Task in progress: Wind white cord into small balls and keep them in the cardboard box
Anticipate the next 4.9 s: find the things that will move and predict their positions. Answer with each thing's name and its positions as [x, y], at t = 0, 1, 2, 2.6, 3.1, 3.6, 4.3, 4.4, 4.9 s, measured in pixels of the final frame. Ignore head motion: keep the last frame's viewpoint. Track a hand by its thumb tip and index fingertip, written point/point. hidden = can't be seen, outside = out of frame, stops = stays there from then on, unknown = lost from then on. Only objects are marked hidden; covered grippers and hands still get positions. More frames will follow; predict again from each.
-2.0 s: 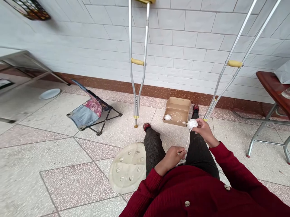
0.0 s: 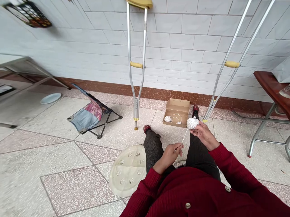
ball of white cord: [193, 124] [198, 118] [196, 114] [182, 145] [193, 125] [186, 148] [192, 132] [198, 123] [183, 150]
left hand: [183, 147]/[185, 152] [172, 137]/[175, 135] [181, 141]/[181, 150] [175, 137]/[173, 145] [187, 150]/[185, 160] [181, 143]/[182, 150] [182, 146]/[182, 153] [183, 147]/[183, 155] [177, 141]/[176, 148]
right hand: [194, 127]/[193, 124] [198, 125]/[196, 114] [196, 120]/[194, 115] [184, 150]/[182, 141] [191, 130]/[194, 124] [188, 154]/[185, 143] [193, 136]/[189, 129] [197, 127]/[195, 120] [186, 154]/[181, 145]

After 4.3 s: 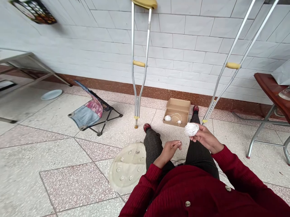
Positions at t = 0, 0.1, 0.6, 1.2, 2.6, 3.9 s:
ball of white cord: [192, 129] [198, 121] [183, 147] [190, 135] [195, 131] [179, 155]
left hand: [182, 143]/[182, 151] [183, 144]/[182, 153] [177, 138]/[176, 146] [187, 152]/[183, 161] [186, 148]/[184, 157] [177, 150]/[176, 156]
right hand: [193, 134]/[189, 126] [197, 124]/[195, 118] [185, 152]/[181, 143] [189, 139]/[189, 133] [196, 134]/[193, 130] [182, 159]/[181, 155]

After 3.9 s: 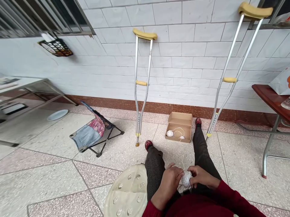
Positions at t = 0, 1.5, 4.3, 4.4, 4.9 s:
ball of white cord: [186, 179] [228, 152] [191, 159] [193, 156] [184, 157]
left hand: [184, 172]/[183, 180] [174, 154]/[178, 153] unknown
right hand: [190, 184]/[188, 178] [233, 156]/[226, 142] [195, 168]/[190, 151] [196, 162]/[192, 148] [185, 164]/[183, 150]

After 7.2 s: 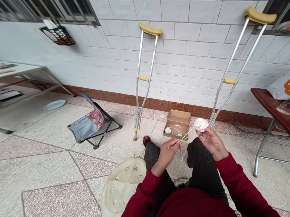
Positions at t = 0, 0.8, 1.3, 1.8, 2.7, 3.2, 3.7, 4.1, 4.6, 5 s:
ball of white cord: [201, 125] [175, 147] [191, 138] [194, 138] [189, 144] [195, 136] [199, 133] [203, 127] [195, 134] [185, 151]
left hand: [181, 141]/[183, 150] [179, 160]/[179, 163] [177, 155]/[181, 162] [183, 161]/[185, 171] [187, 150]/[189, 153] [183, 161]/[184, 172] [177, 166]/[176, 178] [170, 145]/[171, 143] [188, 153]/[191, 160] [183, 159]/[180, 169]
right hand: [203, 128]/[202, 126] [179, 149]/[177, 143] [192, 141]/[190, 137] [196, 140]/[195, 138] [192, 147]/[189, 140] [198, 139]/[196, 136] [201, 136]/[201, 132] [206, 130]/[205, 126] [195, 138]/[195, 132] [186, 156]/[185, 148]

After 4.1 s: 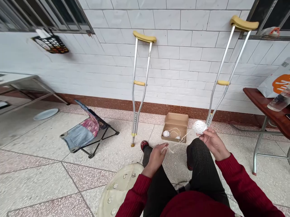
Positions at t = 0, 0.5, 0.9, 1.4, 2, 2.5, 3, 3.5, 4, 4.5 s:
ball of white cord: [199, 127] [192, 135] [183, 153] [188, 161] [192, 137] [181, 170] [186, 138] [183, 158] [190, 136] [183, 164]
left hand: [168, 148]/[169, 146] [186, 154]/[190, 162] [181, 161]/[179, 171] [181, 158]/[180, 168] [183, 172]/[181, 184] [177, 155]/[175, 164] [181, 166]/[183, 173] [176, 159]/[174, 168] [186, 168]/[184, 179] [180, 156]/[180, 163]
right hand: [202, 131]/[201, 126] [192, 139]/[192, 133] [185, 158]/[183, 149] [191, 165]/[186, 155] [191, 142]/[193, 136] [184, 176]/[181, 165] [189, 141]/[188, 137] [185, 161]/[184, 153] [190, 139]/[189, 132] [185, 169]/[181, 161]

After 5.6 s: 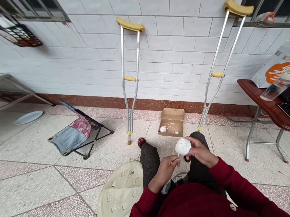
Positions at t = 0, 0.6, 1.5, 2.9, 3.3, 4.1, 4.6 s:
ball of white cord: [183, 146] [181, 167] [189, 126] [186, 142] [180, 158] [181, 163] [183, 140]
left hand: [179, 158]/[180, 167] [176, 157]/[178, 162] [175, 157]/[177, 164] [177, 165]/[174, 179] [177, 152]/[177, 161] [177, 154]/[175, 164] [183, 166]/[180, 177]
right hand: [186, 152]/[182, 142] [185, 174]/[179, 162] [191, 126]/[192, 126] [188, 148]/[184, 138] [182, 167]/[178, 155] [184, 170]/[180, 160] [184, 145]/[183, 136]

